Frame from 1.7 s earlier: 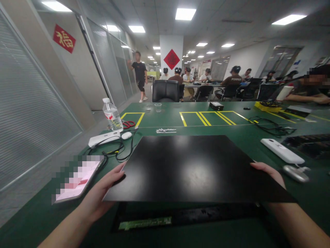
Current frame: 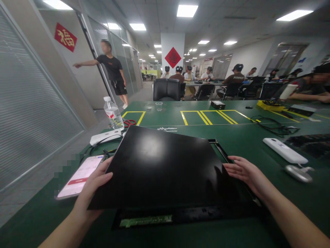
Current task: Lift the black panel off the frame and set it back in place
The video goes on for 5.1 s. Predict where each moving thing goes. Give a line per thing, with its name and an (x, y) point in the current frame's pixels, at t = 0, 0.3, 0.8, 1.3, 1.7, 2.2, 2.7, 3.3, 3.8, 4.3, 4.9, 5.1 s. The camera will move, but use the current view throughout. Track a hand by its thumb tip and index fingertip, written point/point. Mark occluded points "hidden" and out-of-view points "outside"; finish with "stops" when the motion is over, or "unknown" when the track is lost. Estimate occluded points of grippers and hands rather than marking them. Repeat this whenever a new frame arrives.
black flat panel: (170, 167) (168, 168) (172, 168) (178, 170) (179, 168) (175, 166) (178, 169) stops
left hand: (117, 168)/(121, 155) (118, 169)/(120, 157) (127, 171)/(128, 157) (135, 173)/(136, 160) (136, 172)/(138, 159) (131, 169)/(131, 157) (135, 174)/(135, 161) (138, 175)/(138, 162) (139, 176)/(139, 163) (141, 177)/(139, 164) (143, 179)/(140, 165) (143, 178)/(140, 165)
right hand: (233, 160)/(228, 157) (233, 159)/(227, 157) (236, 158)/(232, 156) (240, 158)/(237, 157) (237, 158)/(235, 160) (236, 159)/(234, 160) (238, 158)/(235, 160) (239, 159)/(236, 160) (235, 160)/(233, 161) unknown

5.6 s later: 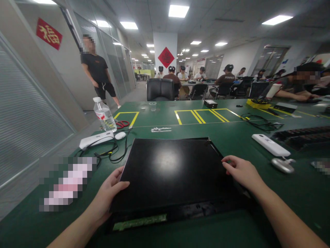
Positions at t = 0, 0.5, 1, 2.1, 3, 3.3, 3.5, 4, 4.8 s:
left hand: (134, 181)/(132, 166) (134, 181)/(131, 164) (133, 179)/(130, 163) (130, 179)/(132, 172) (131, 180)/(132, 172) (131, 185)/(134, 172) (132, 197)/(140, 181) (125, 214)/(141, 196) (120, 214)/(140, 203)

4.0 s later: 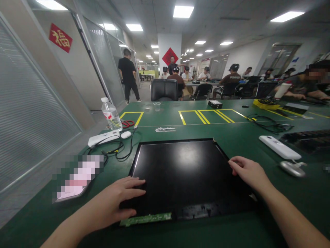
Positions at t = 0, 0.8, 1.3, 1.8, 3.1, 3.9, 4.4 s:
left hand: (133, 210)/(148, 194) (127, 210)/(146, 200) (135, 202)/(145, 185) (134, 180)/(138, 174) unknown

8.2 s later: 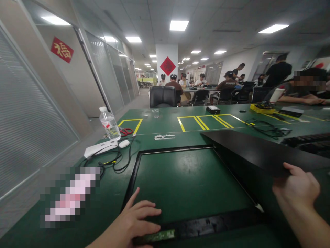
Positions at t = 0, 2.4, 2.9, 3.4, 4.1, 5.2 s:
black flat panel: (263, 152) (172, 178) (167, 177) (170, 177) (174, 177) (179, 178)
left hand: outside/(168, 234) (120, 180)/(119, 165) (118, 178)/(119, 166) unknown
right hand: (282, 161)/(296, 173) (238, 168)/(228, 164) (238, 169)/(234, 164) (237, 169)/(235, 166) (238, 170)/(237, 168) (238, 169)/(237, 171)

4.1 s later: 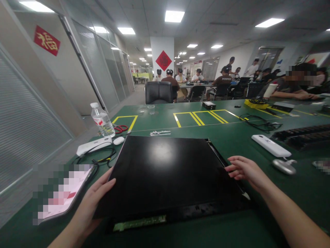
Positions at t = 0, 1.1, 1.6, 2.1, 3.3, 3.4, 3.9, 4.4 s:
black flat panel: (167, 172) (173, 173) stops
left hand: (119, 174)/(119, 163) (131, 181)/(131, 167) (130, 180)/(131, 168) (128, 176)/(128, 168) (129, 176)/(129, 166) (129, 177)/(127, 166) (129, 179)/(128, 166) (130, 184)/(129, 171)
right hand: (229, 162)/(229, 160) (230, 162)/(229, 164) (228, 165)/(227, 167) stops

